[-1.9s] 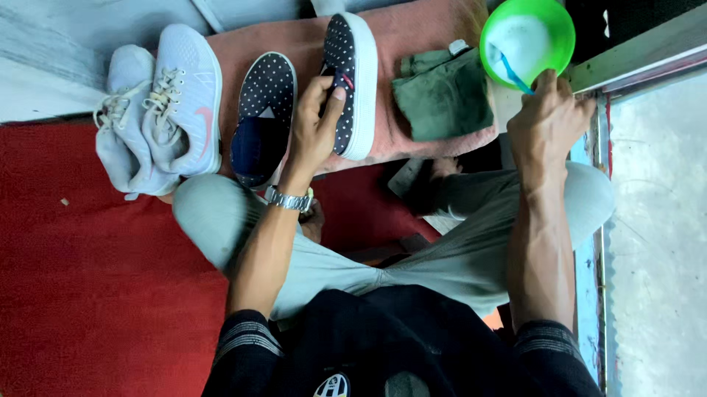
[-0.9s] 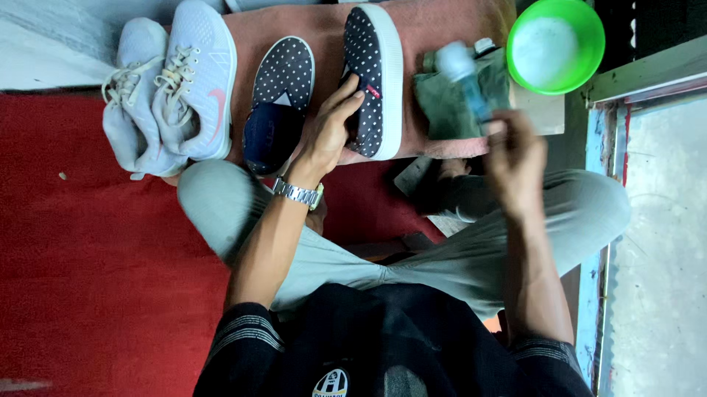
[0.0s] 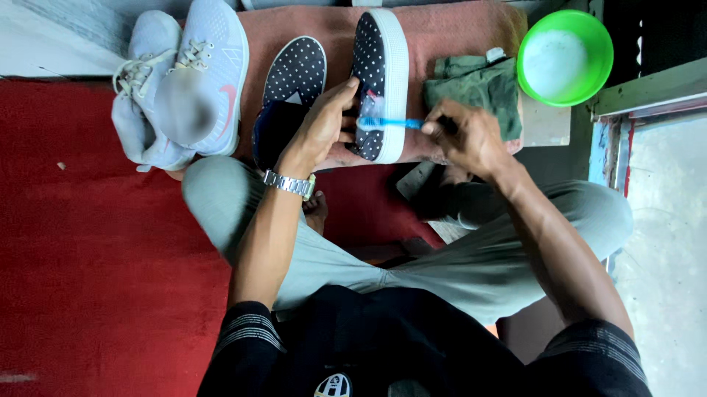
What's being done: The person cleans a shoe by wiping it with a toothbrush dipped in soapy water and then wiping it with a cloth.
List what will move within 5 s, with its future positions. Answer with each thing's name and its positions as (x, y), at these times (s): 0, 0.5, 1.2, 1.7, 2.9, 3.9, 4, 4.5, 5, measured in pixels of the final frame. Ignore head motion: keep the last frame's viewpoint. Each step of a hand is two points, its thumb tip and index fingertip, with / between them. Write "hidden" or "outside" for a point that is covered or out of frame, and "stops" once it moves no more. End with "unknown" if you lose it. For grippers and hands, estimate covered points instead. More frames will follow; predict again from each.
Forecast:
blue toothbrush: (404, 124) (407, 117) (413, 97) (414, 106) (415, 117) (412, 130) (417, 111) (417, 123) (419, 128)
left hand: (359, 81)/(365, 79) (360, 78)/(366, 79) (364, 71)/(369, 78) (355, 71)/(381, 76) (361, 73)/(386, 86) (357, 73)/(374, 68) (357, 71)/(381, 75) (361, 71)/(389, 82) (363, 70)/(386, 72)
right hand: (425, 125)/(429, 122) (426, 116)/(431, 117) (437, 104)/(439, 103) (441, 111)/(444, 112) (441, 127)/(440, 126) (431, 130)/(437, 135) (442, 118)/(439, 118) (443, 128)/(438, 126) (443, 131)/(440, 131)

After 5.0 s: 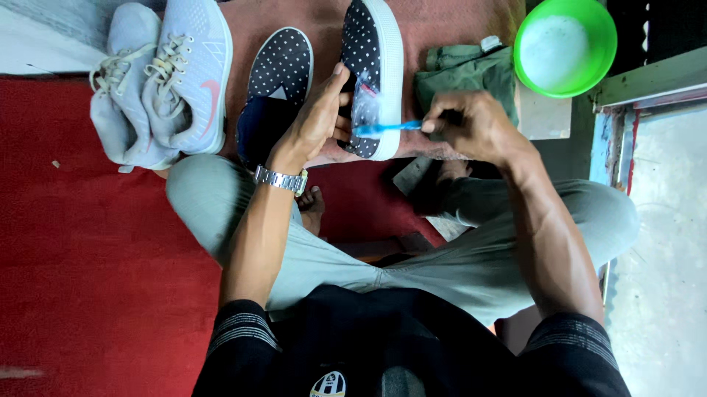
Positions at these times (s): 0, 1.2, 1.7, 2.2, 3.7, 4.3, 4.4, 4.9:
blue toothbrush: (402, 126) (545, 67) (550, 81) stops
green cloth: (466, 79) (466, 79) (466, 79) (438, 57) (409, 31) (410, 47) (400, 72) (389, 101)
left hand: (339, 65)/(368, 66) (338, 64)/(370, 68) (333, 64)/(365, 71) (324, 65)/(346, 66) (321, 65)/(360, 57) (323, 62)/(361, 48) (320, 70)/(353, 58) (323, 66)/(358, 60)
right hand: (431, 127)/(427, 127) (543, 75)/(568, 87) (486, 117)/(507, 132) (471, 70)/(490, 58) (430, 72)/(406, 45) (387, 86)/(381, 73) (379, 126)/(368, 119) (380, 155)/(373, 156)

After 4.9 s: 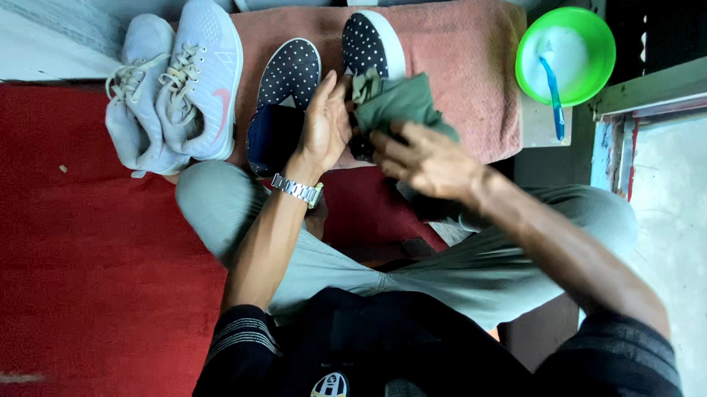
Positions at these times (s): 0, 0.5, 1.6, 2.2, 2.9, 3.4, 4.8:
navy polka-dot slip-on shoe: (372, 79) (376, 84) (375, 91) (377, 89) (386, 74) (403, 78) (401, 97)
green cloth: (400, 108) (396, 130) (393, 65) (466, 142) (464, 87) (479, 85) (463, 98)
left hand: (334, 73)/(368, 68) (327, 77)/(357, 75) (335, 78)/(371, 74) (360, 89)/(371, 83) (383, 92)/(382, 105) (372, 100)/(362, 120) (357, 120)/(384, 92)
right hand: (389, 160)/(382, 161) (386, 192)/(387, 184) (385, 114)/(368, 96) (502, 120)/(486, 90) (514, 87)/(494, 89) (506, 103)/(495, 107) (434, 118)/(415, 105)

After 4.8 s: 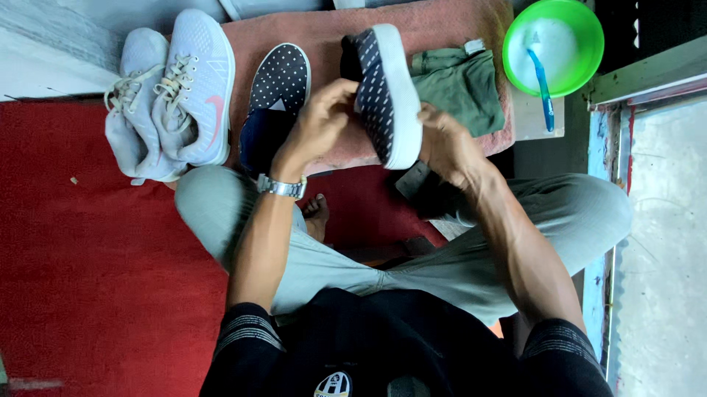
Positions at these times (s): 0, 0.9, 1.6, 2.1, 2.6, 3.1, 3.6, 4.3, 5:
navy polka-dot slip-on shoe: (387, 97) (368, 120) (365, 118) (366, 118) (365, 121) (369, 124) stops
blue toothbrush: (542, 82) (542, 82) (537, 77) (534, 84) (531, 85) (532, 85) (544, 27) (392, 69) (390, 64)
left hand: (345, 122)/(369, 93) (344, 82)/(350, 74) (346, 85)/(351, 73) (343, 85)/(354, 68) (341, 81)/(350, 68) (338, 90)/(344, 74) (318, 72)/(347, 67) (305, 69)/(342, 73) (301, 64)/(352, 66)
right hand: (418, 116)/(402, 105) (379, 167)/(387, 136) (525, 91)/(552, 85) (544, 105)/(551, 94) (548, 100)/(544, 102) (545, 101)/(543, 98) (552, 49)/(540, 60) (411, 69)/(409, 63) (406, 63)/(408, 54)

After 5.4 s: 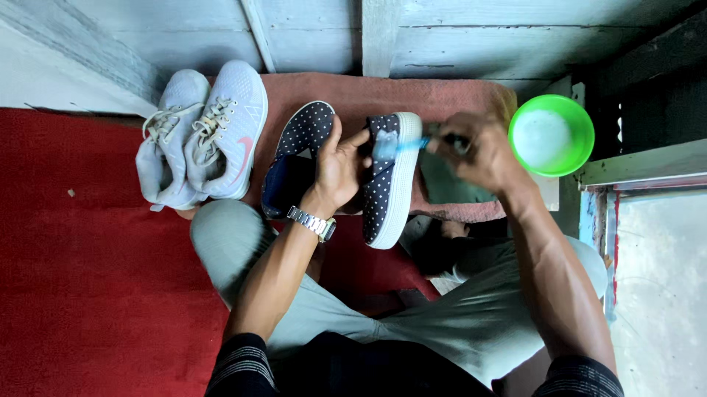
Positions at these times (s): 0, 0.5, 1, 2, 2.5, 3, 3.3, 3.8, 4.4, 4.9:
blue toothbrush: (418, 143) (421, 135) (413, 147) (427, 124) (417, 122) (409, 132) (414, 123) (411, 135) (413, 143) (407, 151)
right hand: (432, 143)/(435, 140) (436, 136)/(440, 131) (434, 147)/(432, 141) (444, 124)/(446, 126) (434, 118)/(433, 119) (425, 128)/(425, 132) (433, 117)/(432, 124) (421, 133)/(426, 134) (423, 134)/(424, 134) (419, 159)/(425, 149)

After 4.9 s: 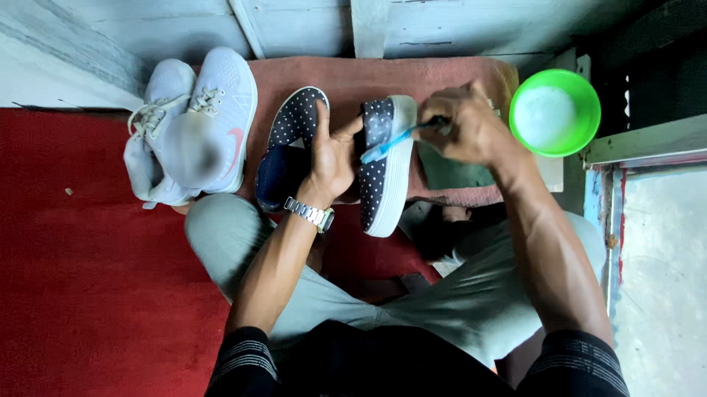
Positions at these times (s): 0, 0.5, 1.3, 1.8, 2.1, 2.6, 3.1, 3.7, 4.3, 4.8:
blue toothbrush: (402, 137) (417, 105) (418, 97) (591, 88) (575, 138) (564, 134) (566, 141) stops
green cloth: (453, 164) (453, 164) (453, 164) (453, 164) (453, 164) (453, 164) (440, 153) (363, 106) (379, 124) (400, 60)
left hand: (320, 104)/(373, 115) (318, 104)/(378, 109) (310, 103)/(378, 107) (307, 102)/(375, 102) (306, 102)/(371, 103) (308, 103)/(374, 101) (308, 105)/(371, 102) (311, 107)/(379, 104) (306, 98)/(371, 97) (307, 104)/(375, 104)
right hand: (416, 144)/(422, 133) (430, 101)/(444, 104) (434, 96)/(448, 102) (617, 107)/(620, 114) (595, 155)/(584, 148) (573, 135)/(615, 131) (470, 155)/(504, 150) (414, 104)/(398, 79) (393, 163)/(369, 147) (399, 107)/(385, 96)

